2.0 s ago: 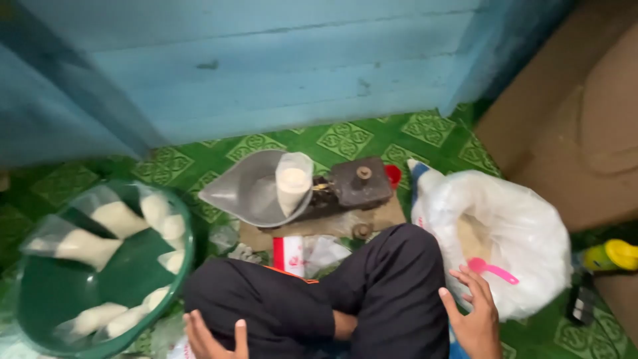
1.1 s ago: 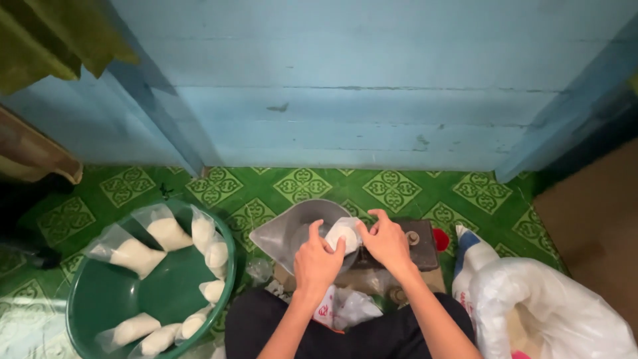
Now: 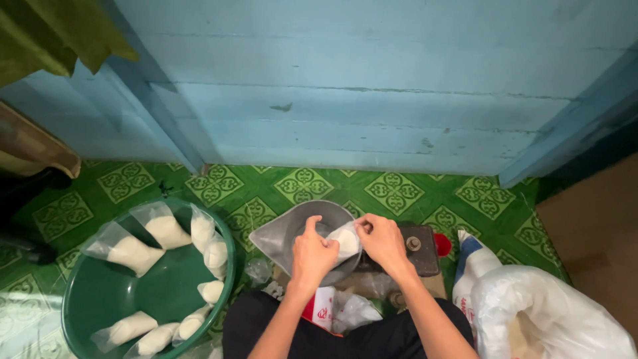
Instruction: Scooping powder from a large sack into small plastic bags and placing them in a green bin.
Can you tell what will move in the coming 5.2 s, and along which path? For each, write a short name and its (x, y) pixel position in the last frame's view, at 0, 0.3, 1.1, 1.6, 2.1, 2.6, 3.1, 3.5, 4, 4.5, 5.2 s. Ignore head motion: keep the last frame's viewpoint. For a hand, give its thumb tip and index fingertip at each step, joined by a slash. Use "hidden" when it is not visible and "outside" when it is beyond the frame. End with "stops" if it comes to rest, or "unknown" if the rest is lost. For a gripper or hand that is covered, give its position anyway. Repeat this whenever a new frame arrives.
small plastic bag full of powder: (344, 242) (329, 240) (283, 293) (275, 342) outside (172, 351) (142, 285) (139, 272) (129, 284) (117, 289) (115, 290)
left hand: (329, 242)/(320, 221) (304, 241)/(302, 217) (285, 318)/(242, 295) outside/(221, 346) outside outside (95, 295)/(98, 291) (106, 275)/(105, 273) (85, 294)/(85, 293) (72, 288)/(44, 288) outside
right hand: (358, 229)/(354, 227) (341, 226)/(338, 221) (286, 301)/(283, 255) outside unknown

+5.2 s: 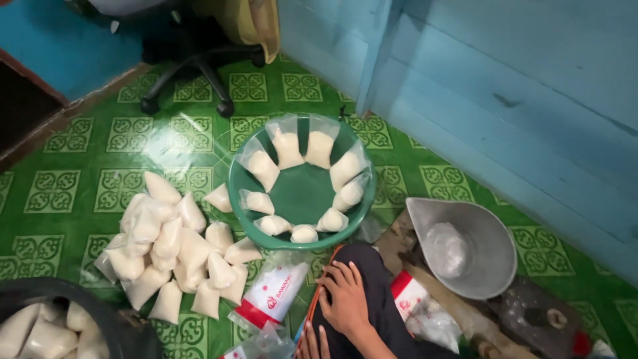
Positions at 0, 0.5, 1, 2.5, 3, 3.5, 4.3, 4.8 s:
small clear plastic bag: hidden hidden hidden hidden (443, 330) (502, 349) outside (479, 338)
left hand: (317, 342)/(320, 326) outside/(321, 329) outside/(320, 327) unknown
right hand: (322, 288)/(318, 283) (383, 344)/(376, 321) (465, 343)/(460, 338) (446, 323)/(441, 320) (456, 331)/(458, 334) (532, 357)/outside outside outside

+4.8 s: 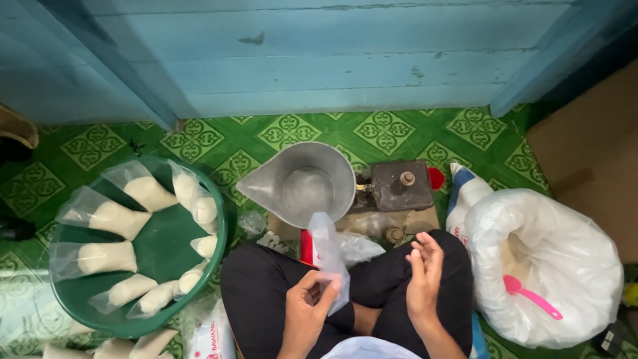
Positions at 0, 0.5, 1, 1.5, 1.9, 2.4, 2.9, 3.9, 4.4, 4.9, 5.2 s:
small clear plastic bag: (329, 259) (332, 271) (357, 294) (410, 265) (466, 282) (485, 331) (480, 335) (493, 344) (484, 344) (474, 343) (486, 345)
pink plastic scoop: (528, 294) (528, 294) (528, 294) (528, 294) (528, 294) (528, 294) (528, 294) (528, 294) (508, 308) (521, 265) (516, 258)
large white sack of powder: (538, 265) (538, 265) (538, 265) (538, 265) (538, 265) (544, 263) (526, 260) (553, 273) (545, 279) (529, 272) (541, 279)
left hand: (338, 282)/(341, 282) (355, 303)/(340, 303) (345, 298)/(353, 297) (401, 277)/(410, 259) (454, 288)/(469, 279) (496, 302)/(486, 306) (503, 291)/(469, 296) (511, 308)/(491, 299) (506, 311)/(481, 305) (496, 302)/(474, 313) (508, 310)/(485, 309)
right hand: (415, 253)/(419, 237) (342, 289)/(341, 290) (379, 308)/(370, 305) (431, 275)/(422, 269) (509, 286)/(503, 276) (582, 274)/outside (622, 286)/outside (619, 291)/outside (503, 289)/(505, 296) (520, 295)/(520, 281) (516, 288)/(515, 278)

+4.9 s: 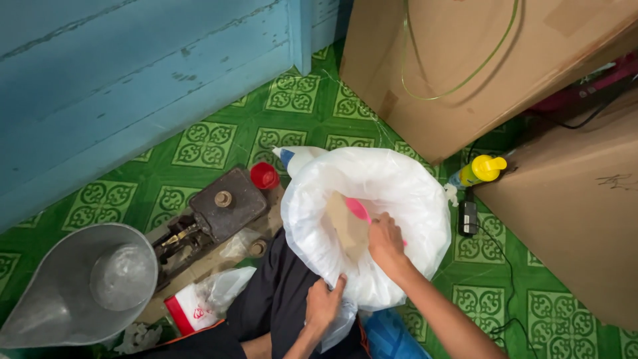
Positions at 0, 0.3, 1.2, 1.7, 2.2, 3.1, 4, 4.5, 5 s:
small clear plastic bag: (341, 324) (350, 320) (335, 319) (319, 321) (339, 206) (355, 205) (358, 223) (367, 224) (366, 218)
pink plastic scoop: (365, 215) (365, 207) (358, 223) (366, 232) (374, 235) (380, 238) (394, 231) (392, 230) (373, 218)
left hand: (343, 275)/(337, 292) (353, 278)/(344, 282) (338, 277)/(327, 283) (315, 279)/(320, 267) (336, 209)/(333, 212) (348, 217)/(355, 187) (355, 228)/(367, 199) (362, 235)/(374, 205) (367, 233)/(373, 201)
right hand: (379, 239)/(375, 226) (379, 230)/(375, 222) (379, 241)/(367, 233) (395, 251)/(383, 245) (394, 246)/(392, 247) (400, 249)/(398, 249) (421, 240)/(422, 243) (412, 233)/(414, 241) (390, 220)/(391, 227)

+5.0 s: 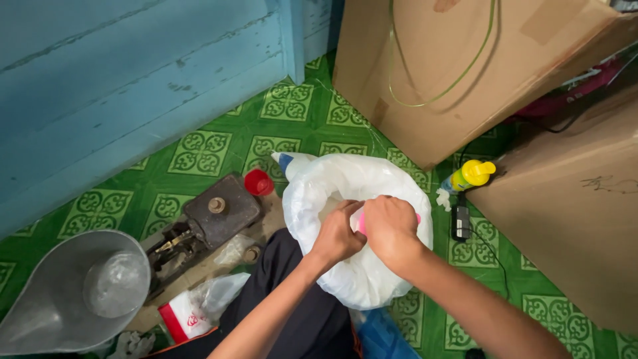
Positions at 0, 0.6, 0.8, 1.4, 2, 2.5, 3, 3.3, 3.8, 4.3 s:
small clear plastic bag: (357, 221) (356, 221) (355, 221) (347, 215) (319, 189) (310, 202) (331, 204) (336, 203) stops
pink plastic scoop: (364, 221) (410, 221) (392, 234) (356, 235) (370, 237) (405, 235) (388, 239) (373, 236) (387, 261) (373, 234)
large white sack of powder: (357, 227) (357, 227) (357, 227) (357, 227) (356, 226) (364, 226) (373, 227) stops
left hand: (358, 236)/(364, 205) (349, 233)/(354, 200) (346, 233)/(353, 201) (340, 220)/(345, 212) (304, 212)/(328, 201) (295, 218)/(307, 197) (315, 225)/(325, 209) (311, 224)/(326, 205) (314, 226)/(326, 216) (315, 228)/(327, 217)
right hand: (380, 223)/(381, 230) (429, 222)/(432, 220) (411, 238)/(407, 242) (367, 217)/(375, 236) (385, 248)/(378, 241) (419, 258)/(415, 246) (395, 265)/(394, 256) (387, 265)/(383, 260) (405, 283)/(397, 284) (393, 253)/(381, 244)

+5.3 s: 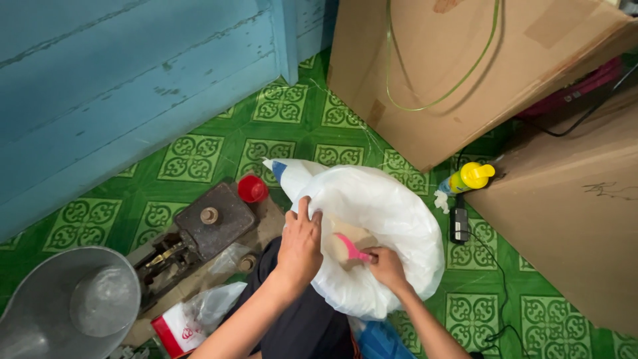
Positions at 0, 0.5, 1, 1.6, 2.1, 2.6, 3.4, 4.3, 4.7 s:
small clear plastic bag: (324, 221) (331, 227) (331, 226) (336, 230) (344, 232) (351, 236) hidden (342, 224) (342, 216)
pink plastic scoop: (353, 251) (365, 247) (367, 253) (380, 251) (395, 241) (379, 242) (402, 219) (368, 234) (349, 226)
left hand: (304, 249)/(315, 219) (307, 247)/(328, 229) (314, 232)/(321, 224) (316, 237)/(331, 212) (328, 236)/(340, 209) (337, 246)/(349, 219) (349, 249)/(359, 221) (328, 242)/(337, 205) (327, 239)/(333, 200)
right hand: (371, 257)/(361, 251) (389, 261)/(381, 252) (385, 260)/(383, 257) (397, 262)/(398, 256) (418, 254)/(416, 245) (400, 248)/(395, 244) (366, 230)/(364, 237) (384, 253)/(378, 243) (353, 236)/(350, 230)

